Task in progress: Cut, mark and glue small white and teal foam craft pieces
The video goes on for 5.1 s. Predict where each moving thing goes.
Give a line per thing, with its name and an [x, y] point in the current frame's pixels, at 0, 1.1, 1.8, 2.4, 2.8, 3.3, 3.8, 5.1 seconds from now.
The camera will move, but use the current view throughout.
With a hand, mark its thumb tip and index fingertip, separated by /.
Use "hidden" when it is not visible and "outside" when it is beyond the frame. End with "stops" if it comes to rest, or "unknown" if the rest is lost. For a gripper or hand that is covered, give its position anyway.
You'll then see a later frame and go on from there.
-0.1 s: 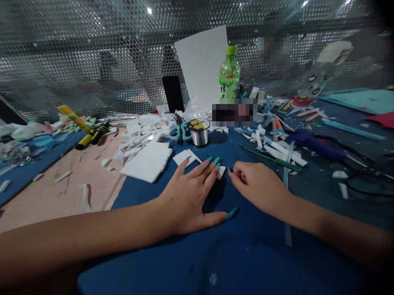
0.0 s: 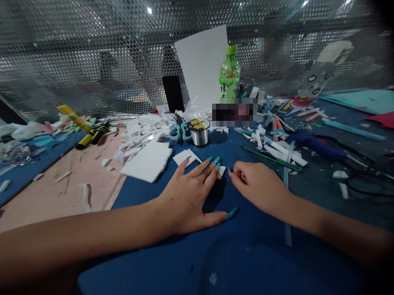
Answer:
left hand: [229, 216]/[221, 170] [226, 216]/[223, 161] [227, 214]/[227, 162] [228, 215]/[225, 166] [228, 215]/[228, 169] [222, 204]/[218, 158] [217, 183]/[212, 144] [213, 177]/[216, 163]

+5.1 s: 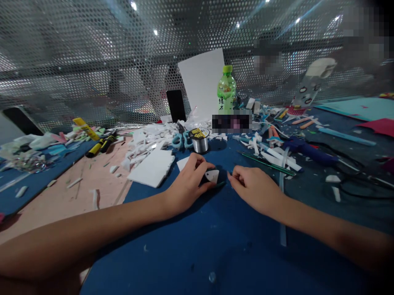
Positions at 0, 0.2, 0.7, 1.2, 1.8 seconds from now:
left hand: [213, 182]/[215, 169] [213, 181]/[215, 170] [214, 182]/[215, 170] [219, 189]/[217, 169] [219, 192]/[219, 171]
right hand: [232, 177]/[240, 185] [232, 177]/[240, 185] [231, 166]/[241, 182] [229, 169]/[231, 186] [230, 169]/[231, 184]

